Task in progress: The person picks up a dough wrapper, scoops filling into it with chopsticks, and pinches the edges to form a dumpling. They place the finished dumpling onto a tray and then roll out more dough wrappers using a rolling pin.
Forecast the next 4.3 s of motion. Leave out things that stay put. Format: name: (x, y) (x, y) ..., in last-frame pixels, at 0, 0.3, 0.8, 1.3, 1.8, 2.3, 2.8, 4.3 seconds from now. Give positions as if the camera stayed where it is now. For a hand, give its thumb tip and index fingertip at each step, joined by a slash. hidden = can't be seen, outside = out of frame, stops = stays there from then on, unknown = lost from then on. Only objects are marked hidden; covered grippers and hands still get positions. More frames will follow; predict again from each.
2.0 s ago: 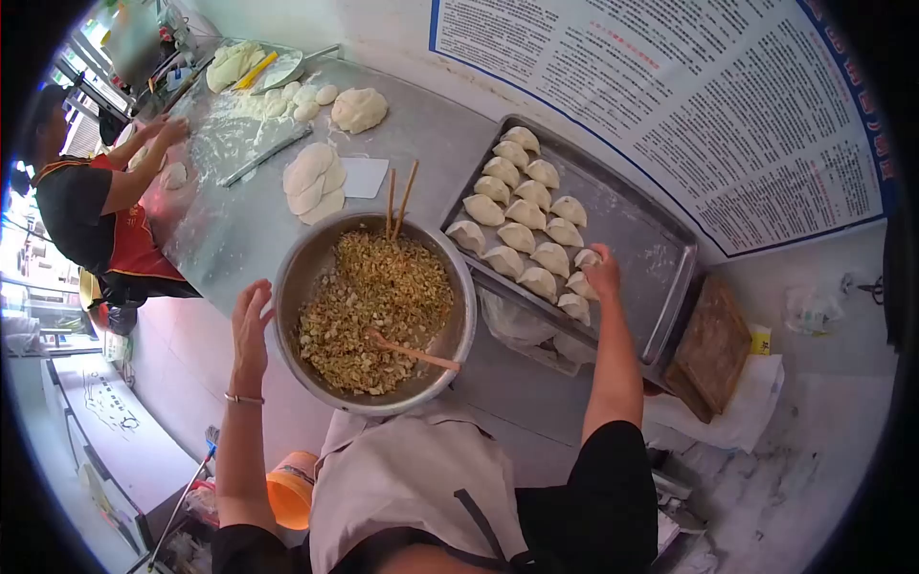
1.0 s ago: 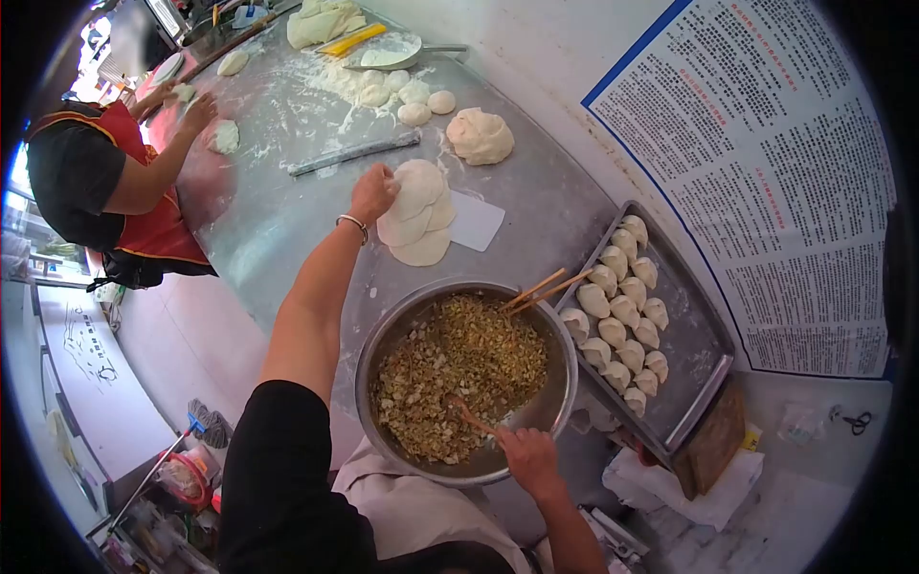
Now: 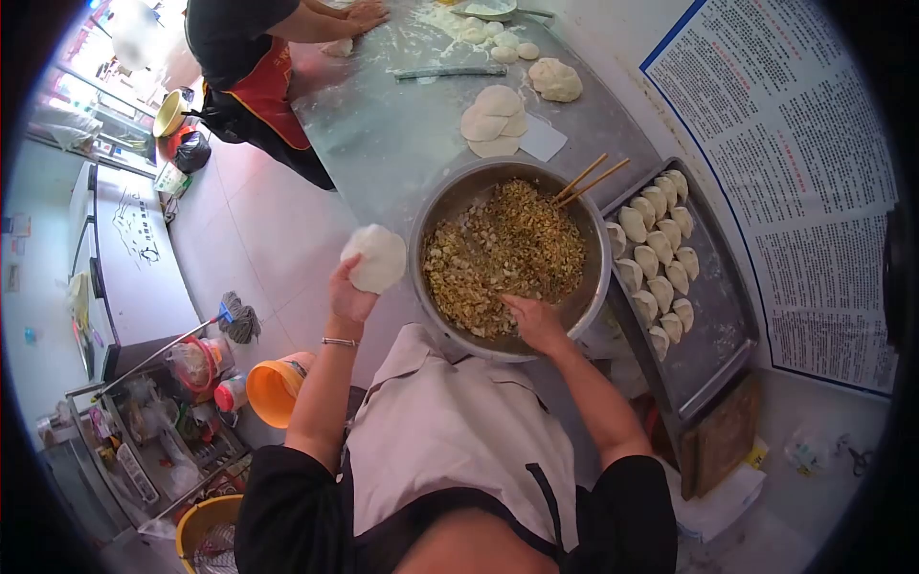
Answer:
wooden filling spoon: (495, 296) (500, 304) (503, 282) (524, 298) hidden hidden hidden hidden
dough wrapper / dumpling: (373, 258) (400, 277) (476, 265) (464, 271) (482, 284) (490, 291) (499, 294) (509, 319)
left hand: (352, 256)/(368, 236) (379, 265)/(393, 253) (447, 252)/(477, 239) (438, 249)/(465, 242) (457, 255)/(489, 254) (482, 263)/(499, 273) (504, 313)/(502, 275) (511, 307)/(531, 285)
right hand: (516, 307)/(500, 293) (514, 317)/(502, 304) (536, 326)/(526, 298) (552, 322)/(539, 303) (514, 316)/(507, 308) (502, 313)/(503, 301) (527, 310)/(526, 280) (523, 312)/(519, 305)

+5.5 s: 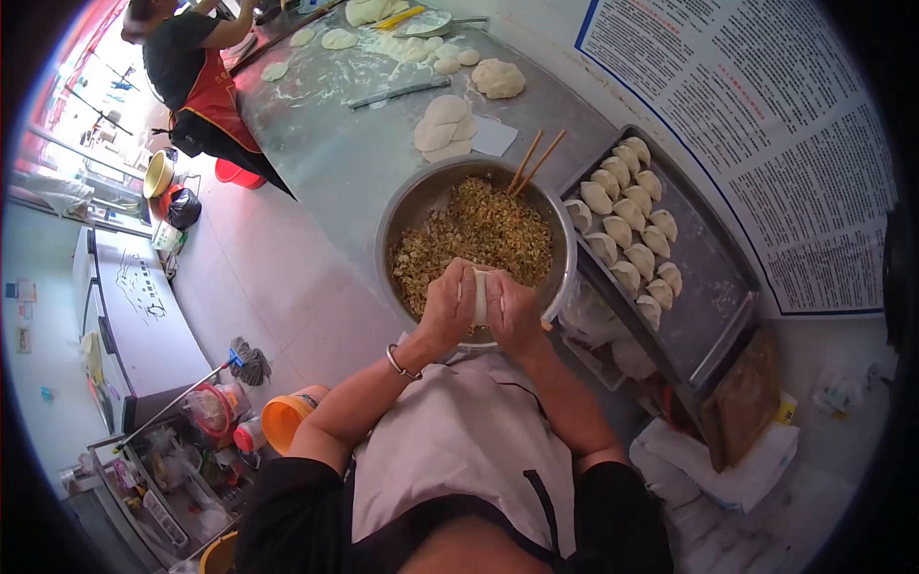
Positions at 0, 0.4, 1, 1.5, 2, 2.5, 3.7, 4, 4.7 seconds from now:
wooden filling spoon: hidden hidden (513, 305) (513, 305) (513, 305) (513, 305) (503, 289) (464, 229) (462, 302)
dough wrapper / dumpling: (480, 297) (536, 293) (686, 259) stops
dough wrapper / dumpling: hidden hidden (462, 107) (462, 107) (462, 107) (462, 107) (436, 99) (369, 117) (351, 288)
left hand: (472, 270)/(478, 275) (529, 267)/(527, 273) (454, 232)/(446, 213) (429, 245)/(421, 231) (431, 251)/(431, 243) (414, 250)/(416, 242) (434, 93)/(439, 92) (344, 130)/(366, 114) (334, 280)/(347, 268)
right hand: (488, 281)/(482, 276) (535, 288)/(539, 270) (682, 260)/(692, 247) (652, 237)/(657, 222) (642, 236)/(644, 231) (661, 220)/(663, 215) (524, 294)/(514, 272) (499, 243)/(472, 220) (466, 308)/(457, 295)

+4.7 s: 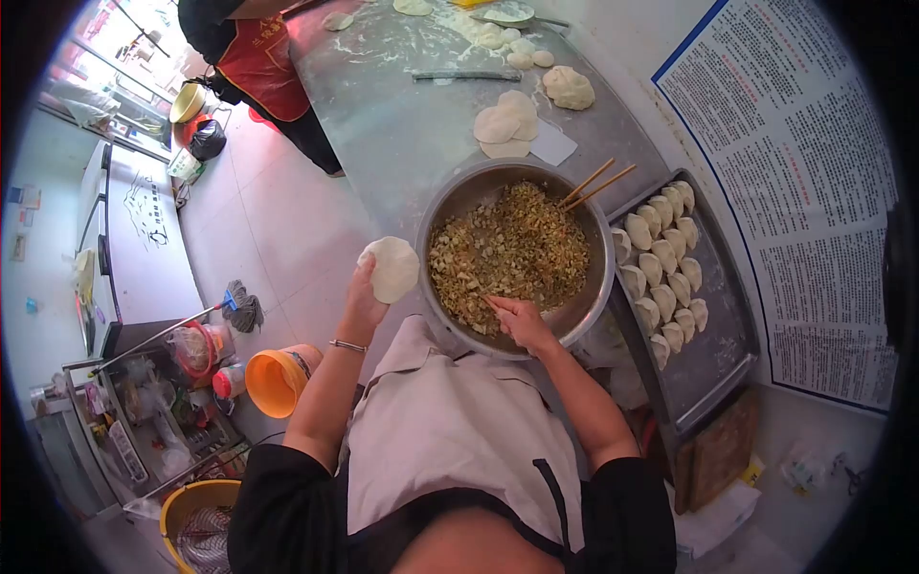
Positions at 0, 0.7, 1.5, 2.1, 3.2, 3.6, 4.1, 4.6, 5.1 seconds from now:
wooden filling spoon: (490, 303) (503, 286) (522, 302) hidden hidden hidden hidden hidden hidden
dough wrapper / dumpling: (389, 268) (482, 268) (458, 257) (497, 295) (513, 315) (510, 312) (506, 322) (512, 320) (518, 331)
left hand: (370, 255)/(385, 244) (456, 246)/(483, 239) (437, 238)/(449, 225) (500, 285)/(511, 278) (509, 323)/(515, 292) (509, 319)/(513, 274) (514, 325)/(531, 303) (511, 337)/(529, 279) (522, 325)/(538, 294)
right hand: (496, 311)/(488, 295) (527, 326)/(515, 299) (547, 331)/(534, 311) (508, 302)/(511, 296) (527, 317)/(533, 296) (528, 321)/(534, 301) (518, 320)/(521, 303) (528, 311)/(528, 300) (524, 323)/(529, 297)

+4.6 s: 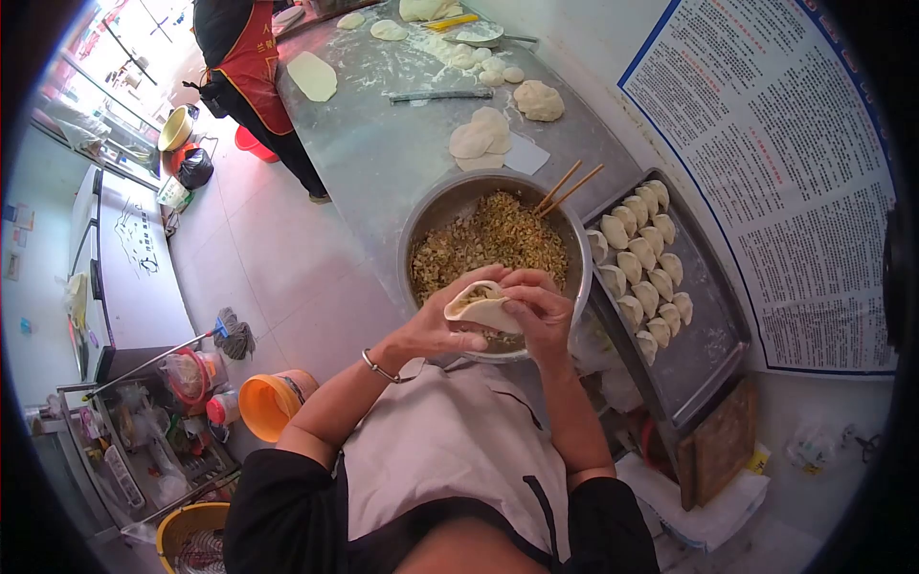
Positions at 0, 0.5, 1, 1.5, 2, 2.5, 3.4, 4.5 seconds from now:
wooden filling spoon: hidden hidden hidden (553, 319) (553, 319) (553, 319) (511, 302) (479, 293)
dough wrapper / dumpling: (484, 307) (491, 319) (494, 306) (506, 290) (646, 261) (679, 251) stops
dough wrapper / dumpling: (470, 139) (470, 139) (470, 139) (470, 139) (470, 139) (470, 139) (474, 140) (377, 305)
left hand: (486, 327)/(501, 272) (498, 318)/(512, 288) (491, 289)/(509, 283) (509, 263)/(505, 272) (578, 245)/(574, 236) (486, 211)/(477, 201) (465, 137)/(461, 131) (360, 298)/(372, 285)
right hand: (503, 304)/(502, 293) (500, 315)/(503, 290) (509, 299)/(501, 283) (514, 276)/(516, 285) (647, 266)/(645, 250) (677, 256)/(685, 245) (531, 324)/(531, 310) (502, 306)/(488, 291)

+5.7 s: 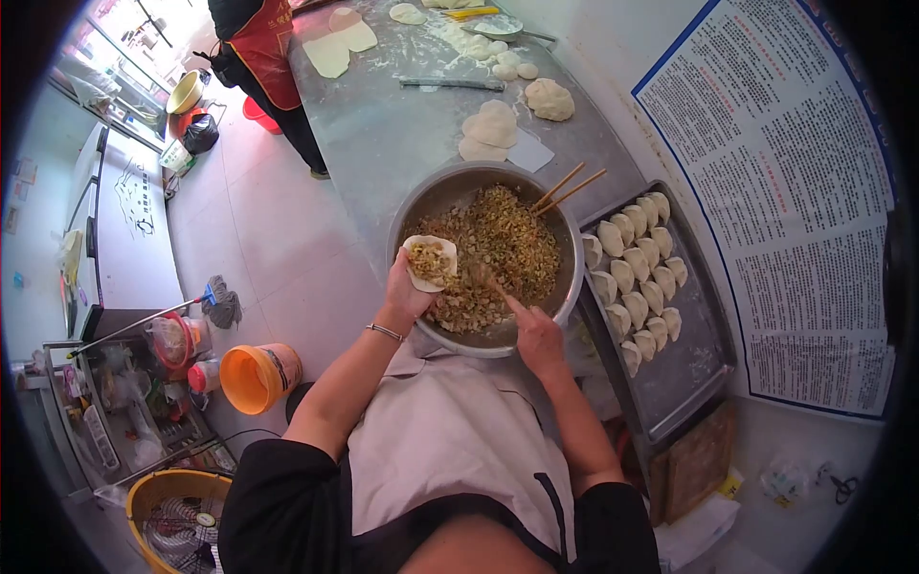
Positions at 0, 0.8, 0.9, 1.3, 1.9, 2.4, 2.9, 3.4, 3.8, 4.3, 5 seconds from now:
wooden filling spoon: (498, 290) hidden hidden hidden hidden hidden hidden hidden hidden hidden (527, 326)
dough wrapper / dumpling: (429, 263) (447, 278) (446, 281) (455, 294) (451, 298) (449, 300) (461, 304) (462, 313) (463, 314) (438, 303) (476, 319)
left hand: (402, 246)/(433, 238) (419, 254)/(452, 252) (421, 251)/(452, 252) (471, 315)/(472, 278) (454, 309)/(457, 278) (457, 311)/(462, 295) (461, 309)/(474, 272) (457, 292)/(481, 278) (464, 318)/(481, 281) (422, 275)/(452, 278) (472, 293)/(479, 295)
right hand: (521, 322)/(513, 299) (468, 309)/(466, 302) (465, 313)/(466, 304) (465, 302)/(469, 284) (478, 310)/(483, 295) (469, 319)/(472, 295) (470, 313)/(471, 288) (478, 303)/(469, 291) (482, 301)/(469, 294) (454, 319)/(467, 265) (485, 307)/(483, 301)

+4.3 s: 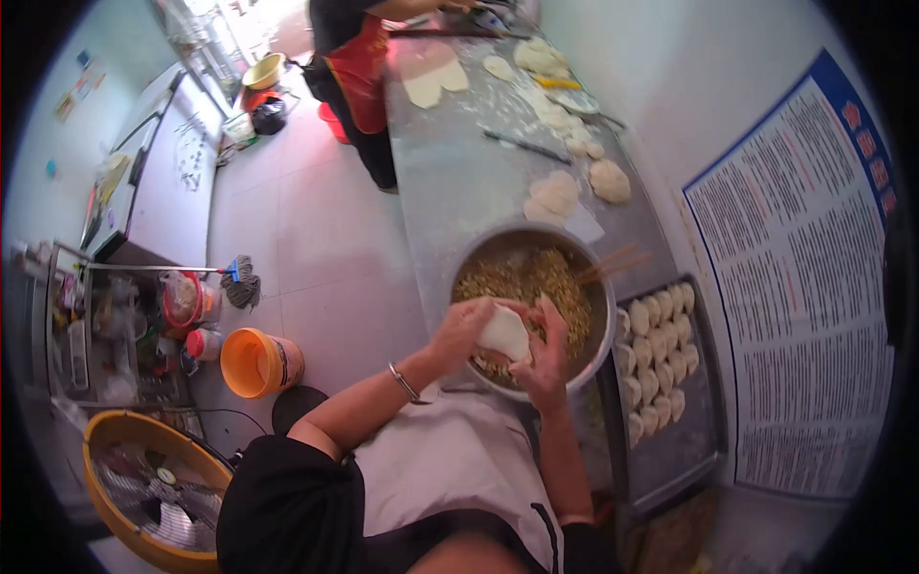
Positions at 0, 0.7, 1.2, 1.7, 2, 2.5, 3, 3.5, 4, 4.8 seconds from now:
wooden filling spoon: hidden (557, 377) (557, 377) (557, 377) (557, 377) (546, 357) (532, 353) (502, 283) (516, 304) (514, 324)
dough wrapper / dumpling: (503, 331) (524, 356) (574, 379) (701, 327) (693, 320) stops
dough wrapper / dumpling: (553, 194) (553, 194) (553, 194) (553, 194) (553, 194) (557, 199) (557, 202) (505, 180) (415, 303) (480, 303)
left hand: (495, 304)/(517, 314) (530, 331)/(533, 335) (596, 352)/(596, 344) (507, 299)/(509, 289) (462, 272)/(459, 265) (553, 192)/(553, 187) (558, 198)/(559, 189) (505, 166)/(512, 165) (413, 289)/(422, 284) (466, 288)/(484, 280)
right hand: (521, 345)/(539, 304) (537, 346)/(535, 341) (582, 374)/(572, 364) (699, 329)/(711, 324) (693, 327)/(706, 319) (553, 366)/(565, 350) (542, 365)/(547, 351) (532, 310)/(519, 289) (542, 332)/(531, 315) (530, 347)/(527, 327)

